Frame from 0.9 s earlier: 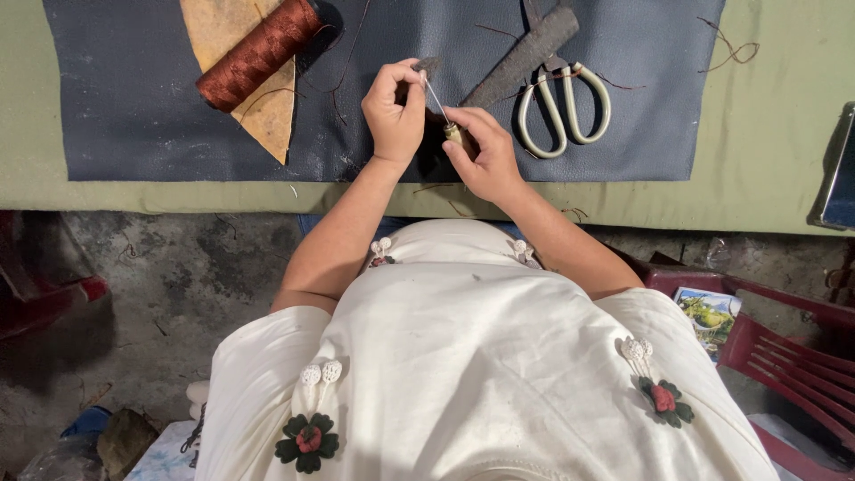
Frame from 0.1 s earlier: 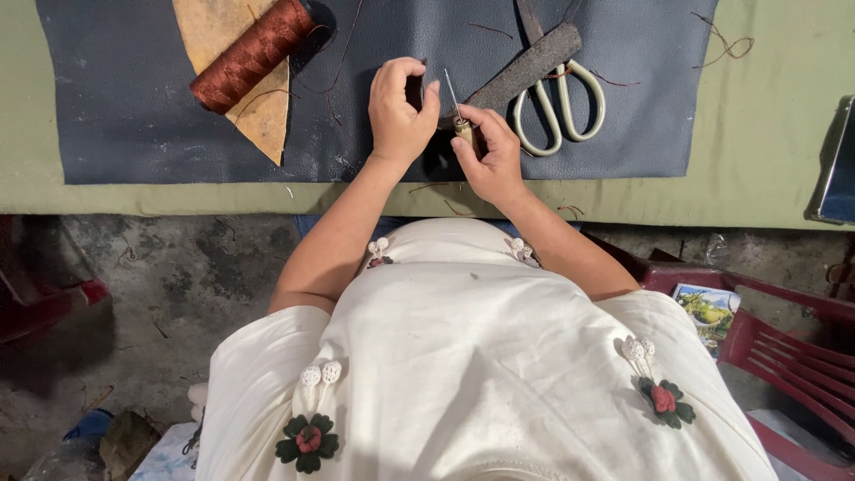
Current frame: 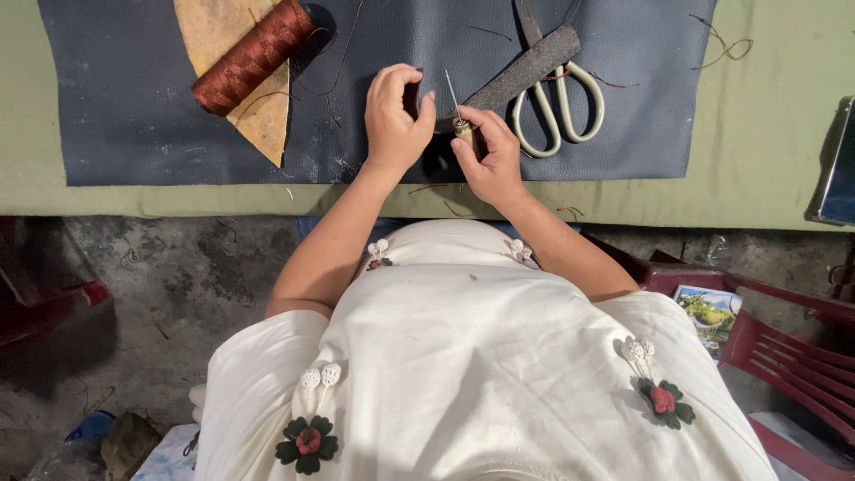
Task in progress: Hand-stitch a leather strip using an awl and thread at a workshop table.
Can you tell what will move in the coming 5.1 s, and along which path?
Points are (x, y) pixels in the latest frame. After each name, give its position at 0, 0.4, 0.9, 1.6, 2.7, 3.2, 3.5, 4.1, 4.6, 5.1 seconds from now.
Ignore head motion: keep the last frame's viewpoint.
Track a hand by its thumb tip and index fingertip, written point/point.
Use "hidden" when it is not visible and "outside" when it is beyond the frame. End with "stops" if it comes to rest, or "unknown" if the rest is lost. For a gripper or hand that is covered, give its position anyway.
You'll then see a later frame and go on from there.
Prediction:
wooden-handled stitching awl: (460, 120) (468, 119) (451, 128) (482, 78) (474, 85) (473, 83) (476, 80) (456, 88) (448, 101) (450, 102)
brown leather strip with gray backing: (484, 100) (459, 101) (456, 101) (451, 103) (451, 97) (449, 98) (436, 107) (432, 108) stops
left hand: (427, 94)/(418, 80) (389, 64)/(399, 61) (403, 84)/(407, 92) (420, 94)/(426, 106) (443, 104)/(432, 65) (438, 93)/(432, 95) (404, 66)/(412, 66) (397, 68)/(405, 71) (399, 71)/(405, 76) (402, 73)/(408, 78)
right hand: (456, 137)/(458, 110) (466, 135)/(467, 105) (450, 144)/(450, 115) (450, 95)/(455, 82) (446, 101)/(452, 78) (443, 97)/(453, 72) (450, 92)/(453, 69) (453, 99)/(448, 73) (445, 107)/(438, 88) (445, 107)/(438, 91)

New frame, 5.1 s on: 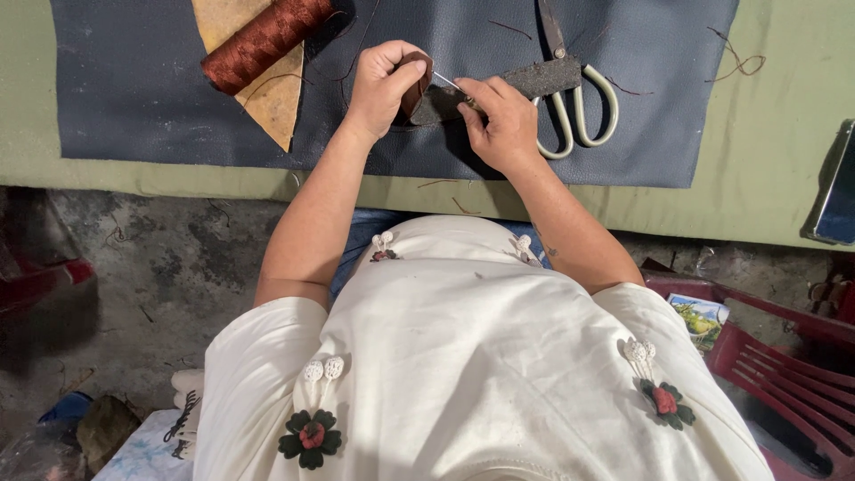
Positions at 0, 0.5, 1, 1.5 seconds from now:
wooden-handled stitching awl: (469, 96) (469, 97) (458, 104) (460, 117)
brown leather strip with gray backing: (448, 103) (447, 102) (442, 107) (437, 117)
right hand: (464, 101)/(458, 84) (464, 102)/(457, 83) (449, 114)/(440, 93) (456, 125)/(439, 107)

